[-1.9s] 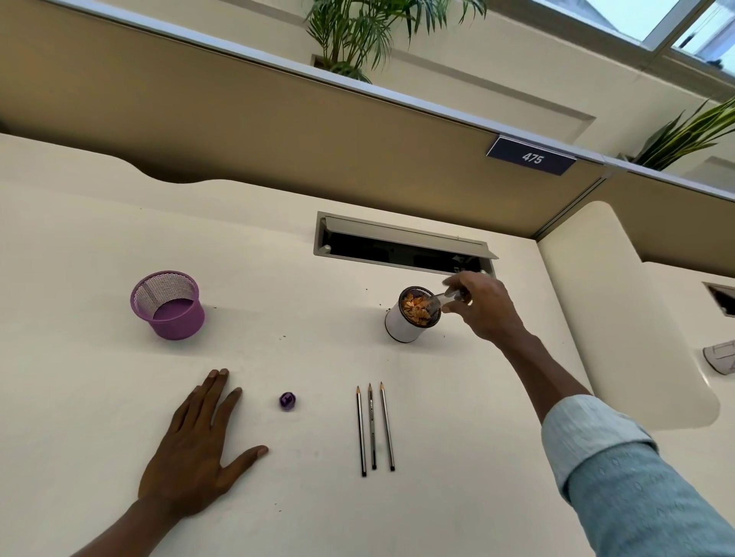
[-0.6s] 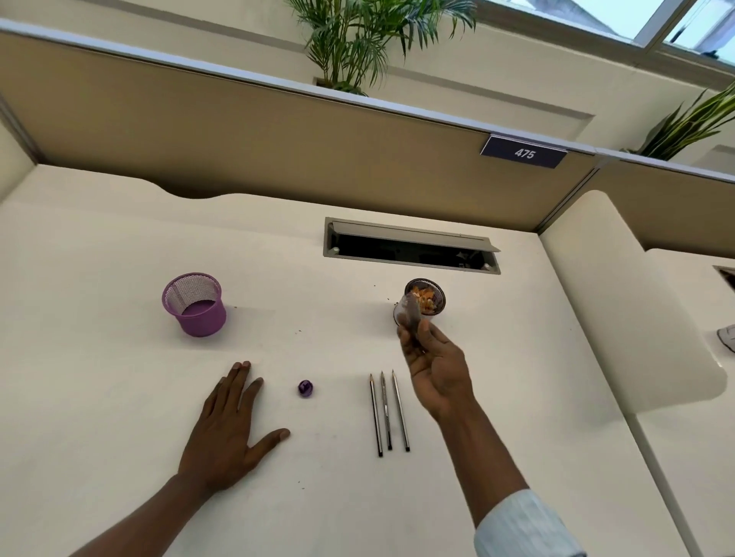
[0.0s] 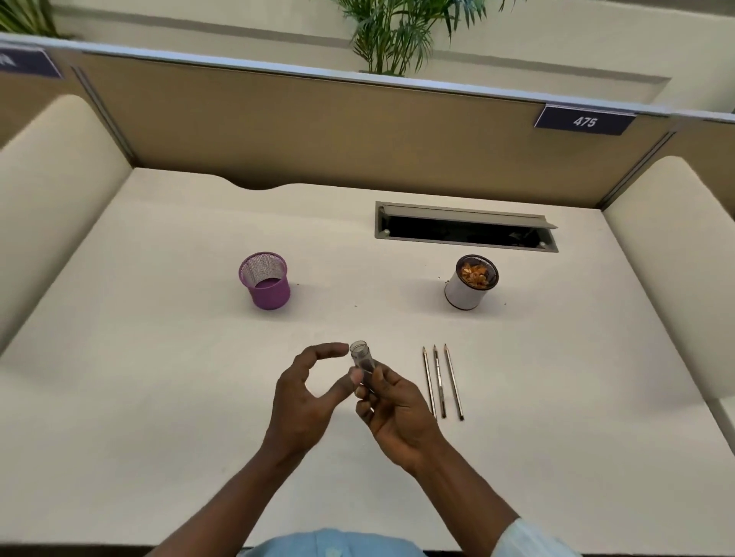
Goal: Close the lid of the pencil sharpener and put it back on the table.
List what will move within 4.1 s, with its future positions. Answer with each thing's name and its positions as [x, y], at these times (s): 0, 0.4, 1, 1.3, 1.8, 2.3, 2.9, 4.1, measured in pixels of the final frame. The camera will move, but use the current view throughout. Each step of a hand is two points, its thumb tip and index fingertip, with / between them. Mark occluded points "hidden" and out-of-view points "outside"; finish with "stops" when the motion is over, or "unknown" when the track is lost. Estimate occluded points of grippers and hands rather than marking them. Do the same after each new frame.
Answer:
clear sharpener container: [363, 358] [320, 385] [293, 393] [294, 395] [300, 406] [307, 416] [303, 422] [317, 422]
purple sharpener lid: [362, 356] [362, 356] [362, 356] [363, 353] [337, 380] [332, 394] [324, 407] [336, 410]
left hand: [357, 373]/[348, 353] [333, 393]/[325, 379] [303, 407]/[296, 393] [305, 409]/[297, 394] [315, 415]/[305, 399] [322, 424]/[309, 403] [323, 422]/[317, 403] [334, 423]/[327, 409]
right hand: [370, 370]/[354, 365] [341, 392]/[332, 393] [357, 368]/[368, 348] [360, 361]/[363, 349] [335, 394]/[341, 363] [333, 403]/[327, 377] [330, 410]/[316, 388] [343, 412]/[335, 395]

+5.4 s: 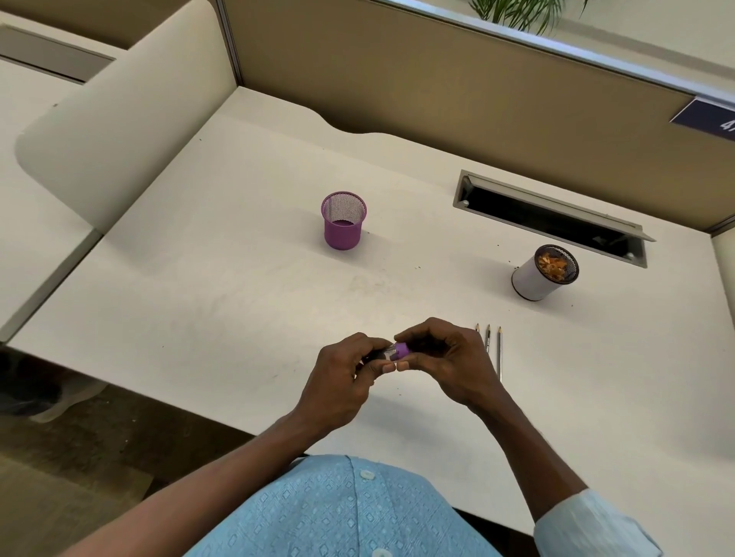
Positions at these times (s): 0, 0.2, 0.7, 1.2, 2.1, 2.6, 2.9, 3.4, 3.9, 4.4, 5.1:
clear sharpener container: [380, 356] [379, 358] [376, 362] [382, 361] [383, 377] [387, 380] [387, 375] [385, 375] [385, 382] [390, 357] [436, 325]
purple sharpener lid: [400, 350] [400, 352] [399, 357] [398, 357] [399, 375] [403, 375] [404, 370] [402, 372] [400, 382] [408, 351] [439, 306]
left hand: [384, 359]/[391, 347] [388, 363]/[390, 348] [388, 368]/[386, 350] [383, 361]/[390, 351] [380, 367]/[389, 387] [384, 367]/[393, 386] [387, 367]/[394, 381] [387, 376]/[392, 374] [384, 380]/[390, 380] [393, 356]/[397, 356] [356, 359]/[338, 339]
right hand: [400, 361]/[402, 338] [401, 359]/[403, 342] [398, 360]/[401, 352] [395, 367]/[397, 344] [395, 383]/[394, 360] [396, 384]/[398, 358] [408, 376]/[400, 348] [405, 378]/[398, 350] [404, 389]/[395, 362] [410, 366]/[413, 327] [438, 319]/[441, 296]

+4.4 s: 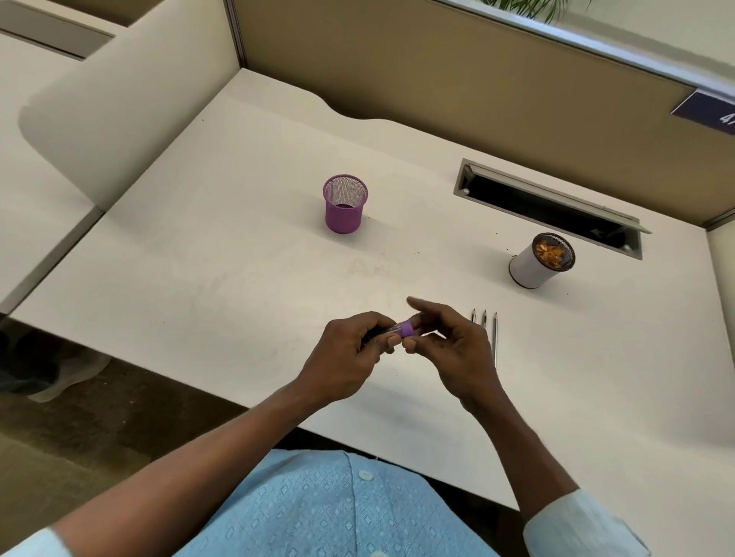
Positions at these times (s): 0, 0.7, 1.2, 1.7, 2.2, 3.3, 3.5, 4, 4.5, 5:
clear sharpener container: [388, 333] [433, 307] [441, 261] [442, 226] [428, 227] [431, 226] [434, 225] [434, 225] [434, 222] [433, 233]
purple sharpener lid: [405, 328] [437, 289] [435, 246] [428, 224] [415, 226] [418, 220] [421, 217] [421, 217] [422, 216] [418, 228]
left hand: [391, 333]/[394, 333] [355, 339]/[337, 320] [348, 337]/[329, 300] stops
right hand: [408, 343]/[411, 305] [436, 301]/[439, 278] [434, 257]/[439, 240] [431, 233]/[429, 222] [419, 231]/[415, 224] [428, 235]/[436, 218] [443, 253]/[451, 237] [452, 260]/[461, 243] [432, 224]/[434, 213] [433, 239]/[430, 220]

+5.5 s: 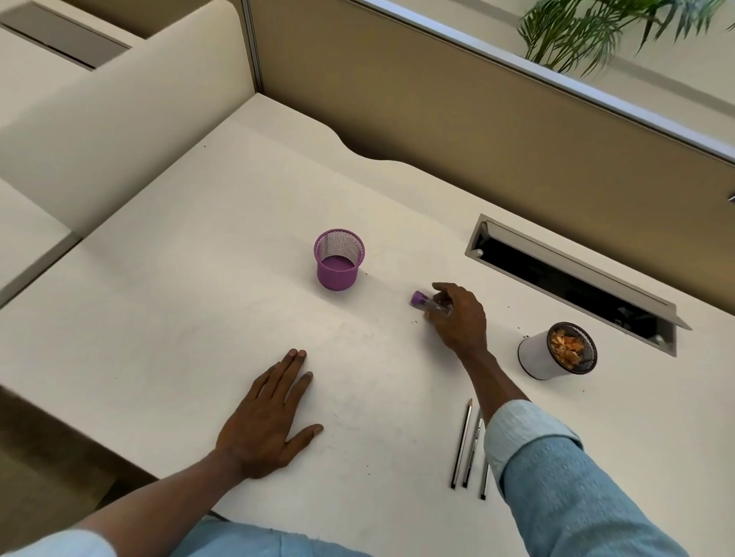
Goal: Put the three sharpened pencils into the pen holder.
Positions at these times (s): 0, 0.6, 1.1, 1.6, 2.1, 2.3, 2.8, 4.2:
three sharpened pencils: [473, 447] [473, 447] [473, 447] [471, 447] [465, 445] [468, 445] [468, 444] [342, 229]
left hand: [318, 421]/[307, 370] [319, 422]/[306, 373] [445, 445]/[428, 432] [481, 425]/[473, 452] [463, 435]/[469, 435] [462, 438]/[469, 439] [458, 435]/[460, 436] [340, 222]/[335, 215]
right hand: [431, 318]/[435, 290] [467, 347]/[485, 327] [499, 451]/[512, 445] [478, 446]/[487, 438] [473, 448]/[471, 442] [468, 447]/[465, 446] [467, 445]/[465, 441] [340, 228]/[346, 221]

